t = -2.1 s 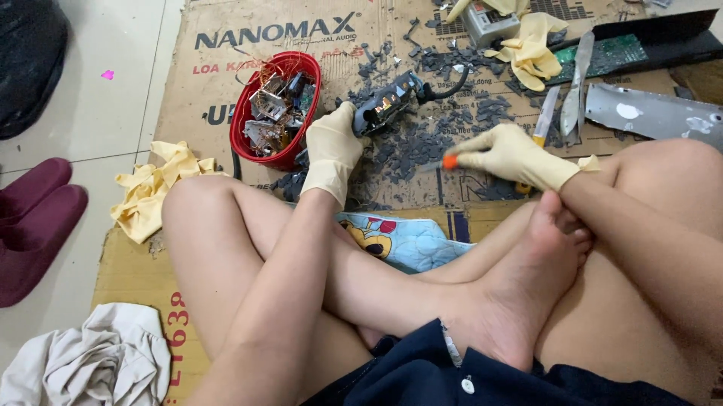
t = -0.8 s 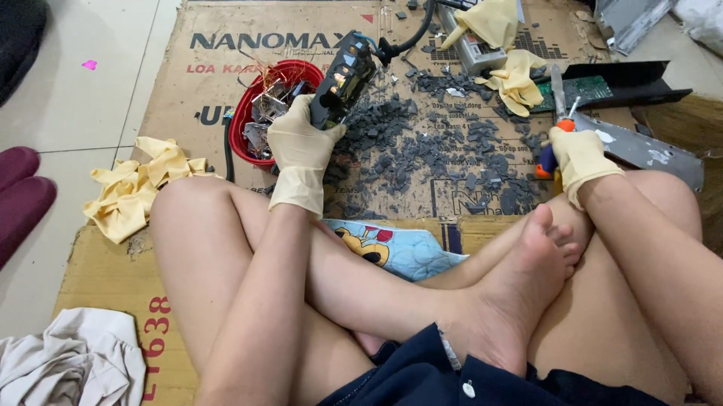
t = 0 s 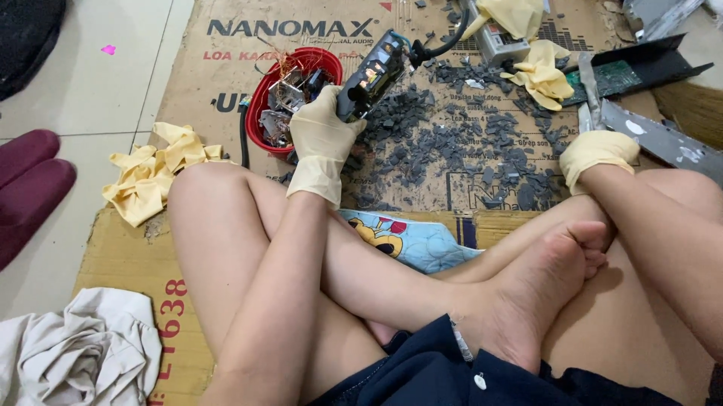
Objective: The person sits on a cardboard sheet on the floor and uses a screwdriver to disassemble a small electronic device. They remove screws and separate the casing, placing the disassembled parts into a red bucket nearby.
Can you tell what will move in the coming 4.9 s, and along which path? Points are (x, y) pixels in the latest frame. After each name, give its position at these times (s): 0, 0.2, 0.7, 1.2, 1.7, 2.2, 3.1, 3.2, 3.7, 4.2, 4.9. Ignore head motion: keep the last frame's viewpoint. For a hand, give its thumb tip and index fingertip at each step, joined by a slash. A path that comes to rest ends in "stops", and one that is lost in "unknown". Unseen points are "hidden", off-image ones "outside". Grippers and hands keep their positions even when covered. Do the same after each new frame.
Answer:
black electronic device with circuit board and cable: (373, 77) (377, 80) (380, 87) (383, 92) (392, 98) (396, 96) (399, 100) (400, 100) (400, 105) (402, 106) (344, 53)
orange and blue screwdriver: (521, 128) (505, 127) (462, 122) (523, 160) (478, 132) stops
yellow-handled knife: (611, 161) (611, 161) (611, 161) (611, 161) (611, 161) (570, 140) (617, 155) (623, 157) (602, 157) (580, 158) (593, 185)
left hand: (364, 124)/(343, 98) (366, 127)/(345, 102) (368, 130)/(349, 105) (367, 132)/(353, 107) (374, 136)/(358, 111) (375, 136)/(362, 112) (372, 139)/(362, 114) (372, 139)/(362, 113) (379, 141)/(366, 119) (380, 144)/(367, 120) (345, 97)/(324, 70)
right hand: (553, 150)/(572, 153) (548, 158)/(566, 160) (453, 119)/(469, 128) (513, 158)/(529, 160) (507, 121)/(515, 136) (551, 172)/(575, 108) (607, 174)/(611, 180) (601, 176)/(606, 185) (570, 170)/(576, 174) (530, 189)/(531, 191) (532, 197)/(536, 207)

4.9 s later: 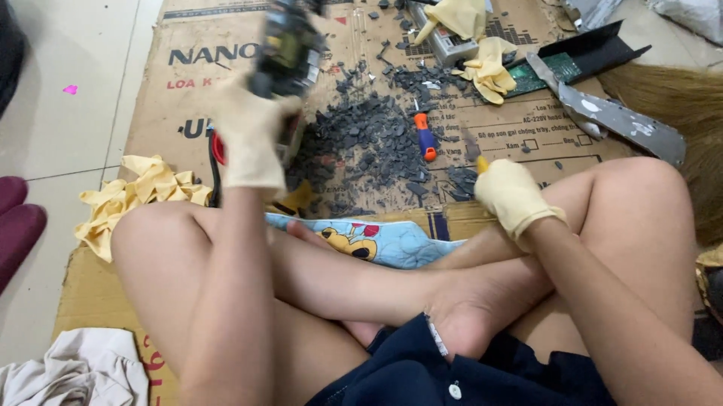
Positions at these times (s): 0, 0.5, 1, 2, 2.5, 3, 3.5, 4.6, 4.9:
black electronic device with circuit board and cable: (287, 62) (242, 117) (238, 121) (227, 119) (220, 118) stops
yellow-handled knife: (481, 164) hidden hidden (611, 121) (581, 135) (532, 155) (530, 153) (528, 155) (520, 146)
left hand: (293, 105)/(269, 80) (263, 121)/(228, 120) (249, 118)/(214, 127) (590, 166)/(606, 156) (471, 145)/(479, 146) (427, 179)/(437, 190) (475, 206)/(517, 181) (443, 216)/(459, 206) (438, 161)/(448, 146)
right hand: (485, 184)/(491, 193) (500, 161)/(502, 173) (516, 158)/(516, 174) (638, 144)/(615, 147) (562, 154)/(547, 171) (537, 172)/(526, 196) (539, 171)/(527, 188) (534, 172)/(525, 189) (534, 156)/(524, 173)

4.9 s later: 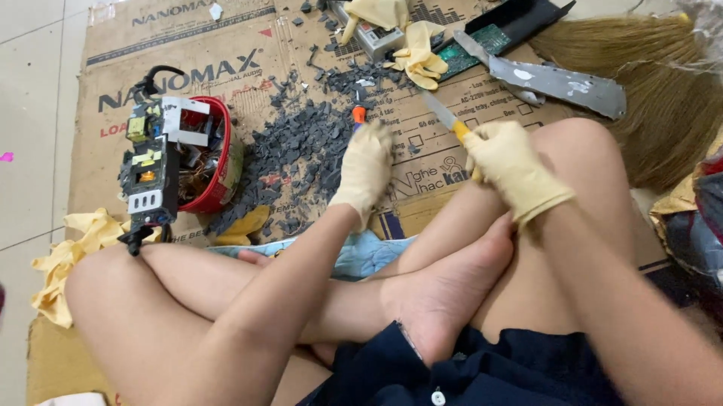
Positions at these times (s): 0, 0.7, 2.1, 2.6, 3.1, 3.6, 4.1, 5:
yellow-handled knife: (455, 126) (400, 173) (367, 149) (368, 182) (359, 182) (368, 174) (361, 186) (332, 193)
red bucket of scrap parts: (201, 156) (201, 156) (204, 152) (191, 148) (173, 151) stops
left hand: (386, 155)/(392, 139) (263, 185)/(262, 177) (208, 195)/(199, 213) (157, 194)/(155, 192) (141, 198)/(138, 192) stops
right hand: (469, 134)/(464, 153) (426, 158)/(412, 155) (401, 145)/(393, 138) (397, 168)/(386, 162) (387, 168)/(374, 165) (395, 154)/(383, 150) (389, 170)/(377, 165) (357, 180)/(345, 176)

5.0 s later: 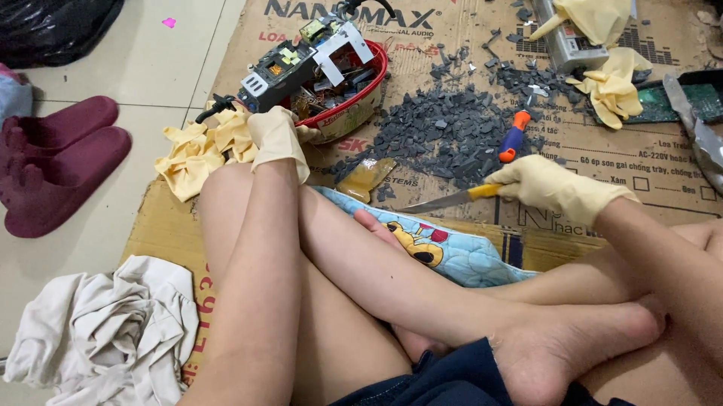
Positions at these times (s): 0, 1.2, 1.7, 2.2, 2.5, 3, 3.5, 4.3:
yellow-handled knife: (463, 196) (386, 184) (400, 159) (441, 140) (371, 154) (433, 127) (448, 166) (502, 203)
red bucket of scrap parts: (337, 92) (334, 82) (298, 66) (291, 70) stops
pile of dark gray plastic fragments: (446, 130) (455, 130) (445, 125) (458, 129) (451, 127) (450, 116) (460, 118) (455, 126)
left hand: (283, 116)/(285, 113) (293, 98)/(291, 101) (253, 87)/(250, 88) (281, 105)/(268, 101) (372, 193)/(351, 179) (367, 207)/(370, 201) (368, 193)/(364, 189) (374, 195)/(373, 176)
right hand: (499, 196)/(485, 186) (400, 194)/(397, 191) (434, 176)/(422, 170) (462, 166)/(459, 155) (397, 169)/(391, 167) (450, 149)/(448, 140) (472, 179)/(464, 170) (544, 222)/(523, 206)

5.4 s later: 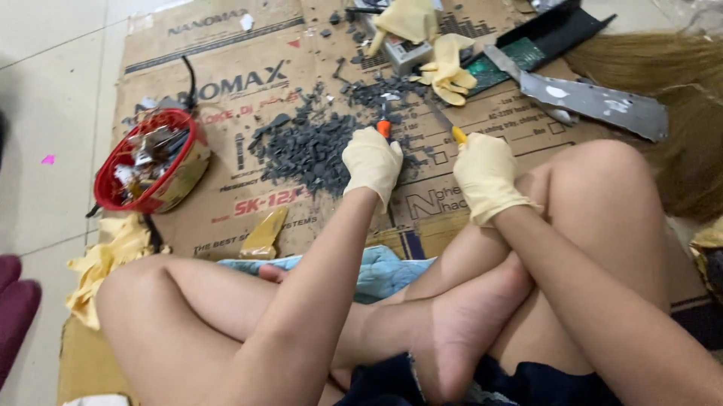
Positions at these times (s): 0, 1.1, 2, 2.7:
orange and blue screwdriver: (383, 131) (273, 168) (287, 165) (292, 163)
yellow-handled knife: (453, 129) (436, 102) (457, 119) (388, 146)
pile of dark gray plastic fragments: (311, 149) (348, 142) (335, 143) (325, 148)
left hand: (394, 143)/(374, 143) (260, 178)/(273, 186) (277, 169)/(288, 185) (278, 171)/(290, 187)
right hand: (462, 146)/(466, 151) (445, 126)/(454, 126) (451, 152)/(452, 152) (408, 165)/(404, 161)

